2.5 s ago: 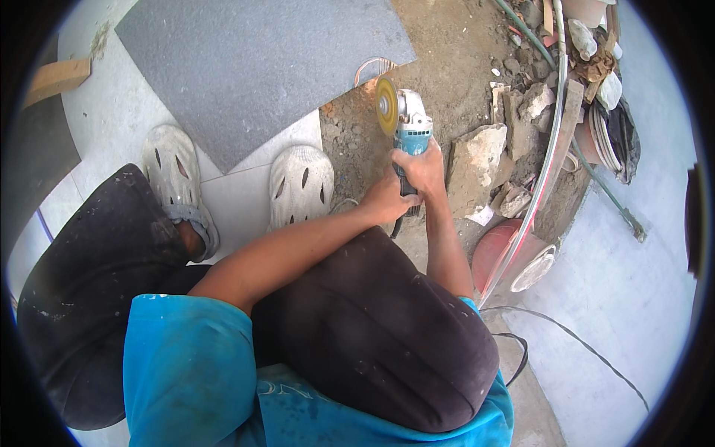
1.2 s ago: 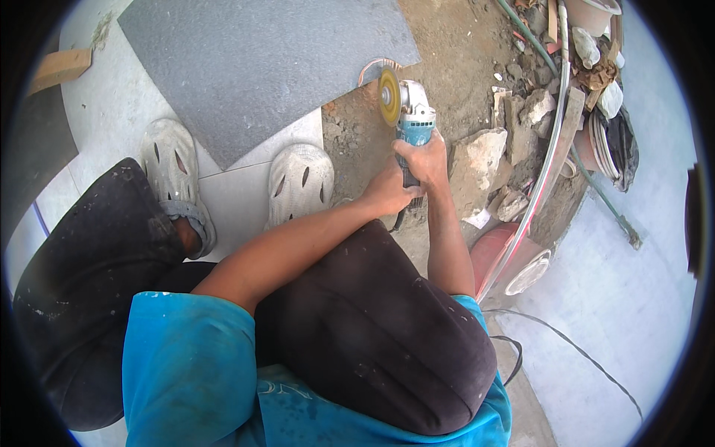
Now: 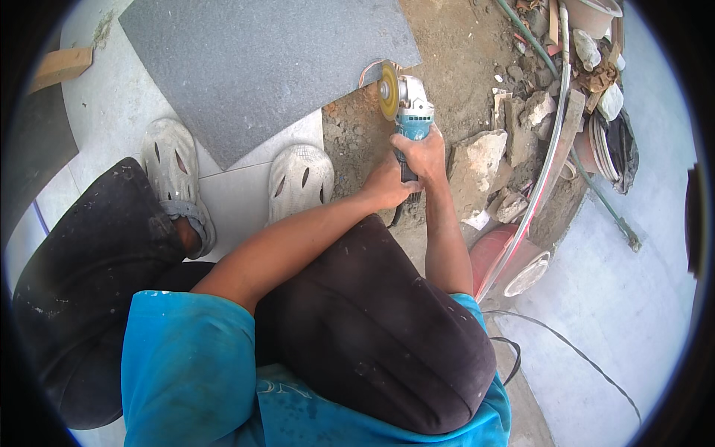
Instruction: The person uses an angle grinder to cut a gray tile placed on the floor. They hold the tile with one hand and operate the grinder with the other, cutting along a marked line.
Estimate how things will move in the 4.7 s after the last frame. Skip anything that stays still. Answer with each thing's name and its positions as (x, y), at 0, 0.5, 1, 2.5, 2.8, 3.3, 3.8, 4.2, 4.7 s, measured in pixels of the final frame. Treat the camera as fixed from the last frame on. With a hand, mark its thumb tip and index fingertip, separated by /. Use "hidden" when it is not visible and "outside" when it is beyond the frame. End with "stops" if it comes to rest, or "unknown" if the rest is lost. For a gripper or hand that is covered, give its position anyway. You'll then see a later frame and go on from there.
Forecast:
teal angle grinder with yellow disc: (412, 123) (426, 168) (424, 201) (396, 139) (399, 130) stops
gray tile with curved cut mark: (259, 53) (259, 53) (276, 1) (261, 34) stops
left hand: (420, 186)/(400, 148) (388, 203)/(365, 190) (373, 67)/(398, 42) (395, 207)/(372, 166) (391, 198)/(369, 164) stops
right hand: (397, 137)/(409, 128) (411, 174)/(418, 165) (412, 200)/(415, 193) (381, 148)/(393, 140) (381, 139)/(393, 132) stops

